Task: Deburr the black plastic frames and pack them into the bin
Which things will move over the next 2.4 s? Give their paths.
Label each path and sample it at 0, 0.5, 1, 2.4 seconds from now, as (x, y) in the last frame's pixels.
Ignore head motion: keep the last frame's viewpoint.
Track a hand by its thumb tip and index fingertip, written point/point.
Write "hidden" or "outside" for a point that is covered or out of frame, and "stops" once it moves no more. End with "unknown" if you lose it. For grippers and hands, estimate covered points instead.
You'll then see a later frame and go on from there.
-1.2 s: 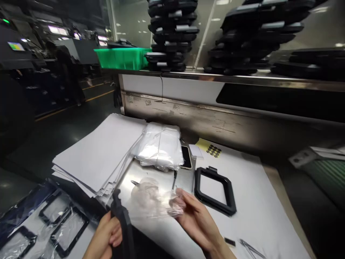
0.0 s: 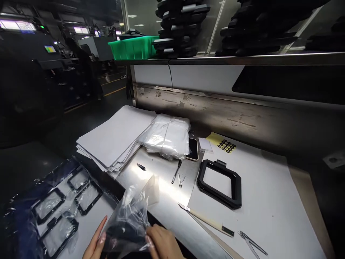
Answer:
black plastic frame: (125, 236) (142, 258) outside outside
clear plastic bag: (129, 219) (141, 239) (139, 251) (121, 243)

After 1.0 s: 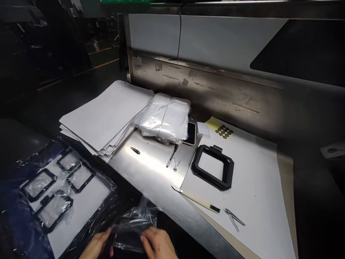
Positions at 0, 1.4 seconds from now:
black plastic frame: (128, 239) (111, 240)
clear plastic bag: (132, 227) (114, 222)
left hand: (113, 225)/(114, 245) (103, 214)/(108, 217)

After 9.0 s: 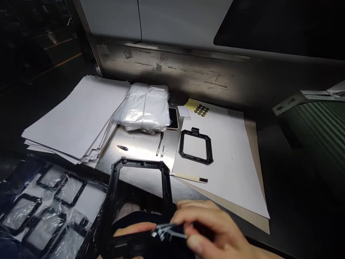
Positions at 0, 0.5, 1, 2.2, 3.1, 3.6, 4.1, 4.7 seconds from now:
metal nail clipper: (168, 232) (220, 174) (215, 172) stops
cream-handled utility knife: (188, 177) (188, 177) (183, 175) (162, 167) (161, 167) (161, 167) (160, 171) (165, 170)
right hand: (190, 226)/(174, 217) (219, 177)/(220, 171) (189, 181)/(187, 174) (159, 169)/(154, 168) (158, 169)/(154, 167) (157, 168)/(153, 167) (155, 171)/(152, 171) (161, 172)/(158, 173)

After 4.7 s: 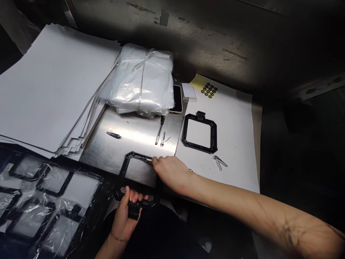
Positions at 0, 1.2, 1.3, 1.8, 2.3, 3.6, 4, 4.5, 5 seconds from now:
cream-handled utility knife: (168, 165) (171, 165) (178, 164) (184, 166) (184, 166) (184, 166) (184, 166) (185, 167) (175, 160)
right hand: (162, 166)/(158, 167) (173, 166)/(168, 159) (177, 166)/(173, 158) (138, 159)/(139, 159) (137, 158)/(135, 157) (134, 158)/(132, 158) (157, 182)/(156, 183) (172, 162)/(169, 159) (170, 161)/(168, 158)

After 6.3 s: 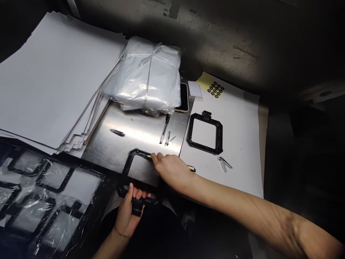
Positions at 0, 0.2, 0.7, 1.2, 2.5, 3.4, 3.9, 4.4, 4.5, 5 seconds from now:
black plastic frame: (141, 178) (142, 177) (143, 177) (144, 177) (140, 180) (118, 199) (97, 218) (63, 256) outside outside
cream-handled utility knife: (170, 162) (169, 161) (161, 159) (185, 157) stops
clear plastic bag: hidden hidden hidden hidden hidden (144, 75) (95, 97) outside outside outside
right hand: (163, 162)/(155, 159) (161, 161)/(159, 164) (154, 163)/(155, 168) (171, 160)/(168, 156) (158, 215)/(149, 201) (126, 89)/(126, 88) (87, 136)/(96, 145) (71, 210)/(95, 202) (46, 252)/(76, 213) (31, 227)/(45, 227)

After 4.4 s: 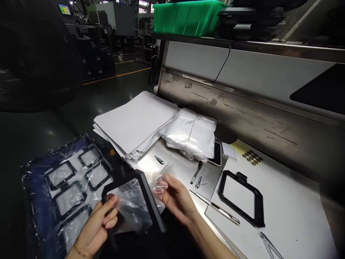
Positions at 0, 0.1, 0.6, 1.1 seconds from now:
black plastic frame: (132, 212) (120, 211) (107, 248) (112, 244)
clear plastic bag: (140, 198) (133, 202) (106, 226) (122, 220)
left hand: (117, 198)/(115, 200) (107, 204)/(105, 205) (95, 224)/(96, 209) (96, 221)/(98, 214)
right hand: (166, 177)/(165, 184) (151, 190)/(153, 186) (121, 186)/(123, 192) (134, 251)/(130, 241)

